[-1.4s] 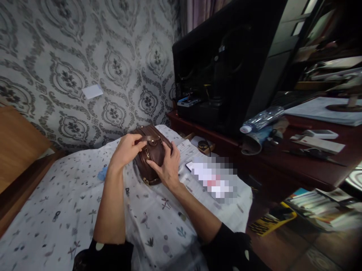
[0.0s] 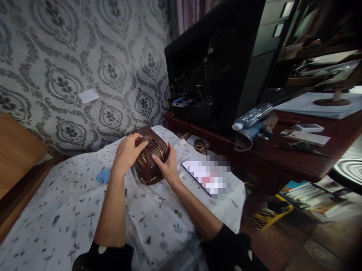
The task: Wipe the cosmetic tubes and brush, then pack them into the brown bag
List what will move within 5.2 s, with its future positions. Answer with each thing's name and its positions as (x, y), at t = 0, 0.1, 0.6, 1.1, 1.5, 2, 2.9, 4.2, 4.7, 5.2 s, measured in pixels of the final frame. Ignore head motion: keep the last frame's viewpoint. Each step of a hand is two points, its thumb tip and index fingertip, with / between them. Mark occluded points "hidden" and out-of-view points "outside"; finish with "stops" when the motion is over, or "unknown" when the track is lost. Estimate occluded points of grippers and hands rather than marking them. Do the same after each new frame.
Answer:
left hand: (147, 142)/(145, 143) (144, 143)/(140, 149) (140, 145)/(133, 153) (141, 146)/(141, 148) (156, 139)/(155, 142) (160, 142)/(157, 150) (143, 148)/(139, 156) (139, 143)/(137, 149) (148, 147)/(147, 132) (157, 140)/(155, 141)
right hand: (153, 155)/(167, 142) (149, 160)/(167, 143) (149, 160)/(167, 144) (154, 158)/(167, 145) (160, 155)/(167, 145) (160, 155)/(167, 144) (147, 163)/(167, 143) (148, 164)/(167, 144) (149, 162)/(167, 144) (161, 155)/(166, 144)

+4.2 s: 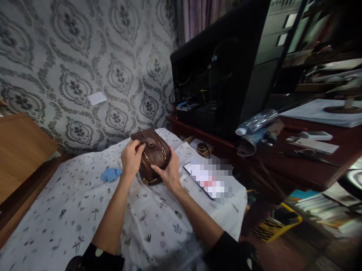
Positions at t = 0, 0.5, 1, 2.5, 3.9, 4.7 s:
left hand: (143, 144)/(142, 150) (152, 148)/(151, 134) (161, 142)/(159, 143) (160, 141)/(158, 143) (161, 142)/(159, 146) (159, 139)/(158, 143)
right hand: (151, 165)/(170, 146) (152, 163)/(170, 146) (164, 156)/(169, 146) (166, 158)/(163, 150) (165, 158)/(162, 150) (166, 159)/(163, 153)

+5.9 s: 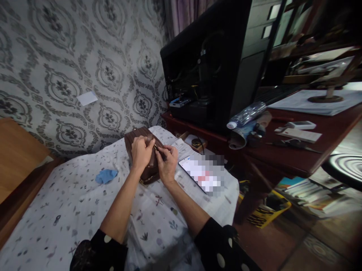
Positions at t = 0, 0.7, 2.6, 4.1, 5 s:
left hand: (152, 140)/(151, 145) (153, 141)/(152, 145) (138, 142)/(138, 150) (155, 147)/(154, 147) (154, 144)/(153, 146)
right hand: (158, 150)/(157, 148) (159, 155)/(158, 151) (143, 161)/(139, 157) (158, 159)/(160, 154) (159, 159)/(159, 155)

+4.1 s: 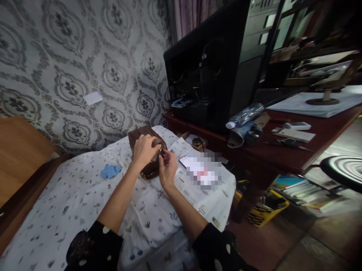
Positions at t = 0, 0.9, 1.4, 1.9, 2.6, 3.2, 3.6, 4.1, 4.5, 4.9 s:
left hand: (158, 144)/(157, 144) (157, 141)/(156, 143) (157, 141)/(156, 141) (157, 141)/(156, 142) (156, 141)/(155, 144) (158, 144)/(157, 146) (159, 145)/(157, 147) (150, 146)/(153, 141) (144, 148)/(144, 151) (142, 149)/(142, 151)
right hand: (161, 155)/(162, 151) (161, 155)/(161, 151) (154, 157)/(161, 151) (152, 158)/(159, 157) (152, 159)/(160, 151) stops

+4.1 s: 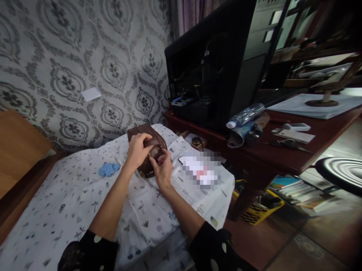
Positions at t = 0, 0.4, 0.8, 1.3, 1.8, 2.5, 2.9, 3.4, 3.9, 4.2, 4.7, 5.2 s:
left hand: (150, 144)/(152, 139) (143, 146)/(143, 150) (141, 147)/(142, 150) (143, 149)/(141, 154) (145, 151)/(145, 154) (159, 143)/(158, 144) (159, 143)/(157, 143) (162, 148)/(161, 148) (147, 149)/(144, 153) (144, 149)/(138, 156) (143, 150)/(140, 158) (144, 151)/(142, 158)

